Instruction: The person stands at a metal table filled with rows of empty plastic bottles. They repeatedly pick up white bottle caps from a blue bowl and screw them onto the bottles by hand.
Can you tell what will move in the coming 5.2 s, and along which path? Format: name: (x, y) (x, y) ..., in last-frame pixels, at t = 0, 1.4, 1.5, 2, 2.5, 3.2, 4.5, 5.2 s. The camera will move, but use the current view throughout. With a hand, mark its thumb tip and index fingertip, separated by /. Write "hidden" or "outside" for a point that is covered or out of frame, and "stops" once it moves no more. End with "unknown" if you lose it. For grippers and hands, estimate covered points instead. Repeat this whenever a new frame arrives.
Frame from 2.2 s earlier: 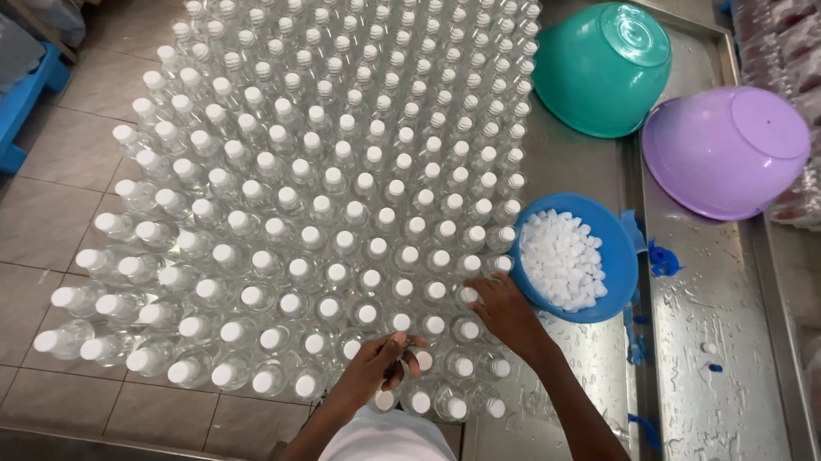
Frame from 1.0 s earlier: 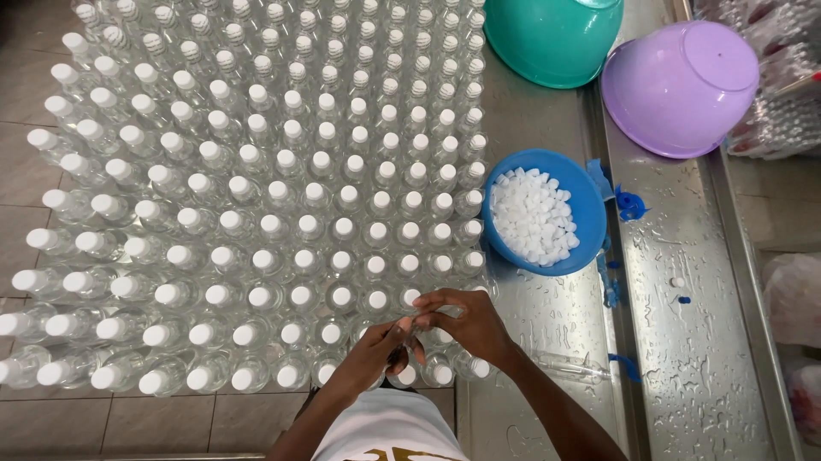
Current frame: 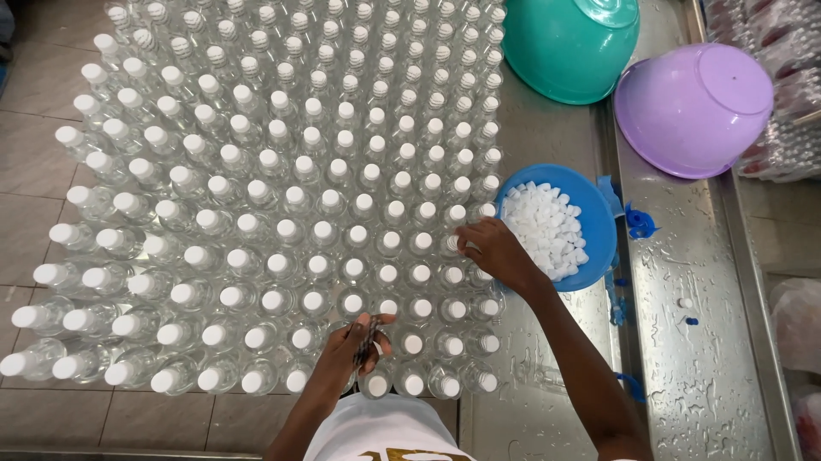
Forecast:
stack of printed plastic cap seals: (367, 343) (381, 339) (379, 337) (379, 337) (397, 332) (371, 321) (361, 323) (371, 333)
clear plastic cap seal: hidden hidden hidden hidden (406, 297) (455, 179) (461, 182) hidden
left hand: (363, 316)/(394, 319) (382, 316)/(407, 315) (379, 316)/(403, 315) (378, 315)/(402, 315) (394, 304)/(422, 327) (370, 301)/(397, 298) (358, 298)/(386, 298) (369, 309)/(397, 309)
right hand: (458, 252)/(457, 248) (457, 194)/(449, 185) (457, 197)/(450, 190) (461, 219)/(463, 217) (409, 299)/(404, 279) (450, 185)/(445, 181) (465, 200)/(457, 177) (449, 255)/(441, 242)

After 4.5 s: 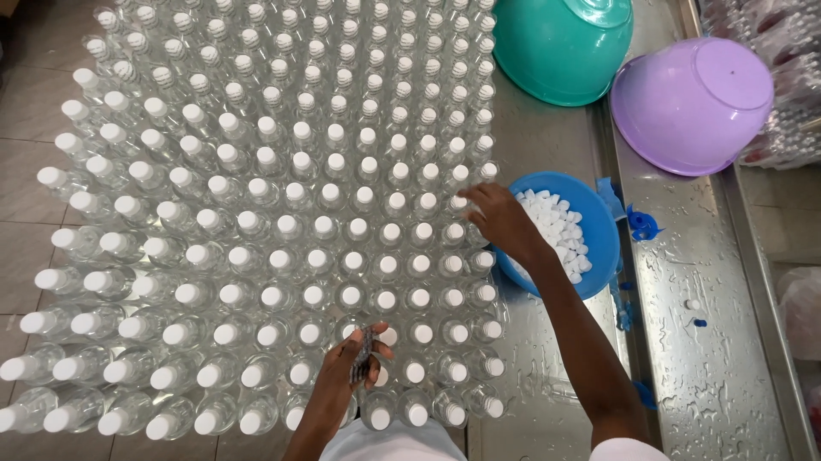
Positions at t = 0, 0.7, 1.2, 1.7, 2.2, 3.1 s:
stack of printed plastic cap seals: (362, 356) (373, 367) (392, 369) (405, 373) (365, 365) (341, 368)
clear plastic cap seal: hidden hidden hidden (416, 339) (458, 204) (468, 172)
left hand: (358, 331)/(387, 328) (369, 344)/(399, 339) (388, 342)/(424, 336) (405, 344)/(429, 381) (357, 337)/(391, 331) (331, 342)/(367, 336)
right hand: (464, 219)/(455, 196) (450, 276)/(442, 263) (429, 317)/(423, 296) (413, 352)/(409, 330) (451, 205)/(445, 198) (462, 178)/(466, 171)

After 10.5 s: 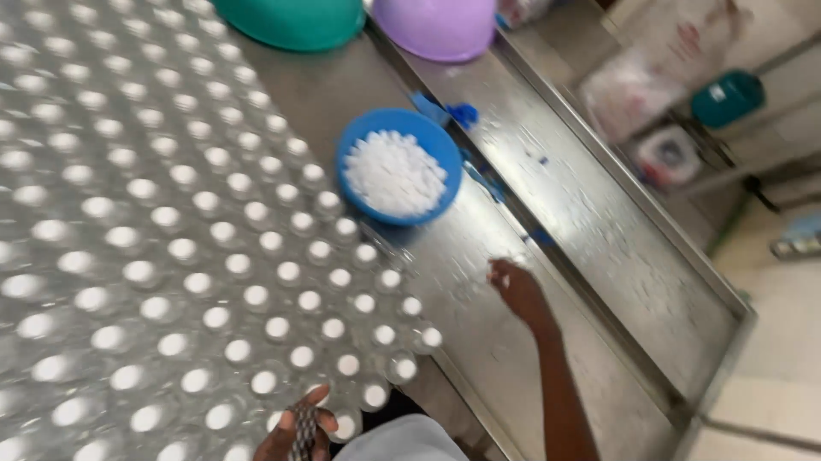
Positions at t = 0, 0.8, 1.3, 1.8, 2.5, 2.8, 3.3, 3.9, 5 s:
stack of printed plastic cap seals: (303, 433) outside outside outside outside outside outside outside hidden
clear plastic cap seal: hidden hidden hidden hidden hidden outside outside (398, 415) (381, 409)
left hand: (285, 417)/(323, 392) outside/(421, 442) outside outside outside outside outside outside (369, 455)/(361, 413)
right hand: (486, 279)/(484, 264) (468, 367)/(476, 334) (502, 381)/(505, 354) (531, 328)/(537, 304) outside outside outside (398, 427)/(388, 407) (385, 410)/(381, 402)

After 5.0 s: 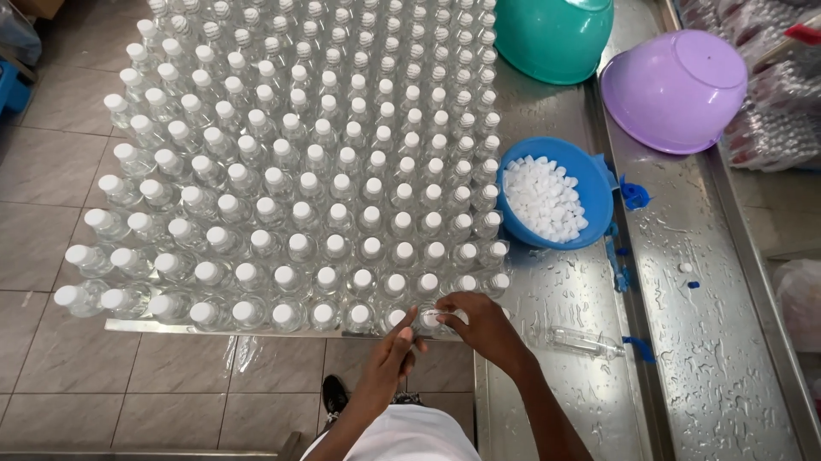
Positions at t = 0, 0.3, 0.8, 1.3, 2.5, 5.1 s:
left hand: (405, 333)/(415, 310) (416, 330)/(421, 307) (420, 332)/(429, 313) (424, 338)/(423, 311) (385, 370)/(400, 354) unknown
right hand: (438, 314)/(436, 310) (443, 309)/(437, 311) (436, 320)/(440, 324) (432, 327)/(438, 318) (437, 326)/(418, 317) (439, 373)/(439, 357)

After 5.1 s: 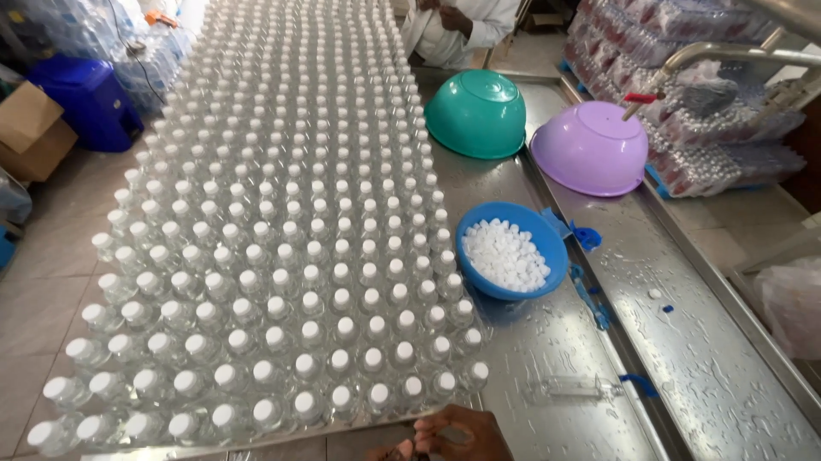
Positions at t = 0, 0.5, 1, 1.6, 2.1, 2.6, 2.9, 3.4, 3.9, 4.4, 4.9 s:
stack of printed plastic cap seals: hidden outside outside outside (361, 457) (354, 450) (350, 447) (342, 440) (334, 409) (348, 403) (360, 402)
clear plastic cap seal: hidden (424, 358) (400, 350) hidden hidden hidden hidden hidden hidden hidden hidden
clear plastic cap seal: hidden hidden hidden hidden hidden (384, 440) (384, 442) (398, 333) (407, 321) (407, 324) hidden
right hand: (419, 439)/(418, 423) (417, 361)/(416, 351) (404, 346)/(394, 338) (408, 356)/(395, 345) (398, 344)/(380, 328) (385, 448)/(376, 428) (385, 453)/(378, 428) (395, 336)/(392, 330) (409, 324)/(406, 320) (412, 333)/(406, 328) (374, 372)/(371, 358)

